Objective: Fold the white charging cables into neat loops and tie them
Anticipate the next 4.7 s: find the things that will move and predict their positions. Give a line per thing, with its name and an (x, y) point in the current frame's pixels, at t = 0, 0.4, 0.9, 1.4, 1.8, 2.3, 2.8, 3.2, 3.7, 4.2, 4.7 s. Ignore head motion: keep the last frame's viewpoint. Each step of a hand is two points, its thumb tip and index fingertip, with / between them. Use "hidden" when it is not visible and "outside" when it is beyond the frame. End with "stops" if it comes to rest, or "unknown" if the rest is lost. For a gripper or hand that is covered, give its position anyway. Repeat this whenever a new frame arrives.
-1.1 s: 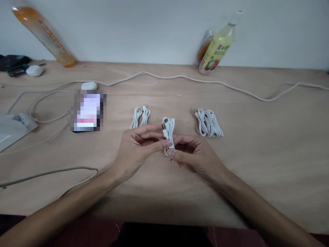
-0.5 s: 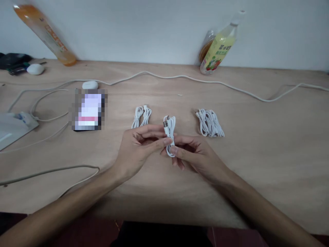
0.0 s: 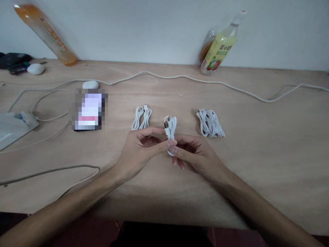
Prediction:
left hand: (180, 143)/(174, 139) (177, 143)/(173, 143) (180, 140)/(174, 142) (172, 132)/(172, 149) (176, 132)/(167, 152) (175, 133)/(167, 151) (177, 140)/(179, 141) (173, 135)/(177, 133) (169, 127)/(167, 119) (170, 130)/(168, 123) (169, 128)/(166, 127)
right hand: (167, 148)/(166, 155) (167, 149)/(166, 156) (168, 147)/(165, 156) (174, 141)/(161, 149) (173, 142)/(160, 151) (173, 141)/(161, 151) (174, 142)/(172, 155) (178, 136)/(173, 149) (176, 135)/(172, 136) (174, 136)/(173, 137) (175, 135)/(173, 140)

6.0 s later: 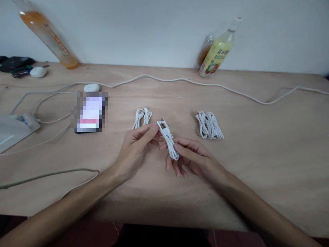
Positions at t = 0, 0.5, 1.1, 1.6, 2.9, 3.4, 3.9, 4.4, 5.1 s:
left hand: (162, 124)/(169, 133) (169, 132)/(172, 129) (173, 139)/(171, 130) (176, 144)/(173, 130) (170, 132)/(172, 124) (169, 131)/(165, 121) (168, 131)/(167, 120) (169, 130)/(170, 125) (177, 145)/(173, 123)
right hand: (172, 144)/(160, 151) (174, 144)/(162, 151) (174, 144)/(166, 154) (175, 148)/(165, 159) (178, 138)/(171, 153) (168, 147)/(167, 154) (172, 144)/(165, 154) (169, 148)/(170, 156) (168, 152)/(171, 153)

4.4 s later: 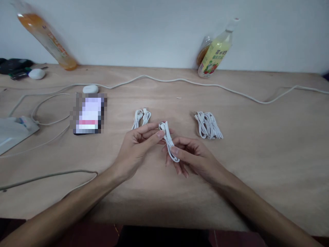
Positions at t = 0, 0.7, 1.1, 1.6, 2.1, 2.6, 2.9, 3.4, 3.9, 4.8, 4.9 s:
left hand: (167, 131)/(168, 125) (176, 146)/(172, 123) (175, 149)/(172, 122) (176, 149)/(171, 122) (170, 136)/(171, 124) (170, 137)/(171, 123) (173, 138)/(171, 124) (172, 138)/(170, 125) (172, 139)/(170, 125) (174, 145)/(168, 124) (173, 145)/(168, 124)
right hand: (168, 148)/(169, 156) (166, 152)/(170, 154) (167, 154)/(171, 153) (169, 152)/(170, 153) (171, 147)/(166, 153) (173, 143)/(163, 152) (174, 144)/(163, 155) (173, 145)/(164, 157) (174, 145)/(164, 157) (171, 149)/(167, 160) (170, 149)/(167, 161)

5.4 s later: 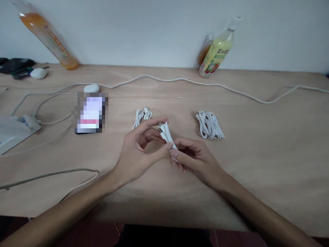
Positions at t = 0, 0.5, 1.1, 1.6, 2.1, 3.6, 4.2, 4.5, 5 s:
left hand: (175, 145)/(169, 121) (177, 151)/(177, 131) (176, 148)/(176, 141) (177, 148)/(174, 139) (175, 150)/(175, 139) (170, 129)/(176, 133) (171, 131)/(176, 130) stops
right hand: (167, 150)/(170, 159) (167, 153)/(168, 158) (169, 151)/(165, 159) (173, 144)/(167, 154) (177, 138)/(185, 159) (175, 140)/(164, 159) (173, 144)/(163, 160) (171, 146)/(162, 160) (171, 148)/(163, 160)

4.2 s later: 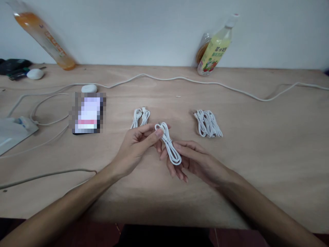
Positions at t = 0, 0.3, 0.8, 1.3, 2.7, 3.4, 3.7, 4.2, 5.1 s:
left hand: (168, 130)/(174, 129) (167, 128)/(174, 128) (168, 130)/(174, 128) (168, 138)/(171, 127) (167, 143)/(169, 145) (167, 144)/(168, 145) (167, 144)/(168, 144) (170, 145)/(170, 141) (166, 143)/(169, 143)
right hand: (170, 143)/(161, 160) (168, 146)/(160, 159) (168, 147)/(160, 160) (172, 140)/(165, 154) (173, 140)/(163, 158) stops

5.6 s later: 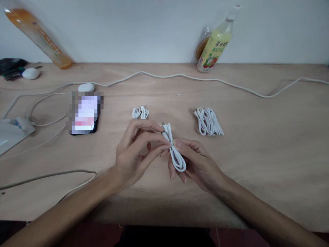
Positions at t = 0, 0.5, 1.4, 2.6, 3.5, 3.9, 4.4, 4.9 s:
bundled white charging cable: (173, 147) (175, 141) (174, 137) (174, 137) (171, 146) (163, 139) (160, 144) (167, 138)
left hand: (165, 144)/(168, 142) (171, 137)/(167, 147) (172, 140)/(174, 147) (172, 138)/(170, 145) (167, 131)/(171, 127) (167, 128)/(166, 124) (170, 136)/(160, 131) (169, 135)/(168, 125)
right hand: (172, 139)/(162, 159) (173, 140)/(169, 158) (176, 142)/(170, 149) (173, 139)/(169, 148) (171, 139)/(163, 156) (166, 146)/(158, 152) (157, 160)/(164, 157) (161, 152)/(168, 149)

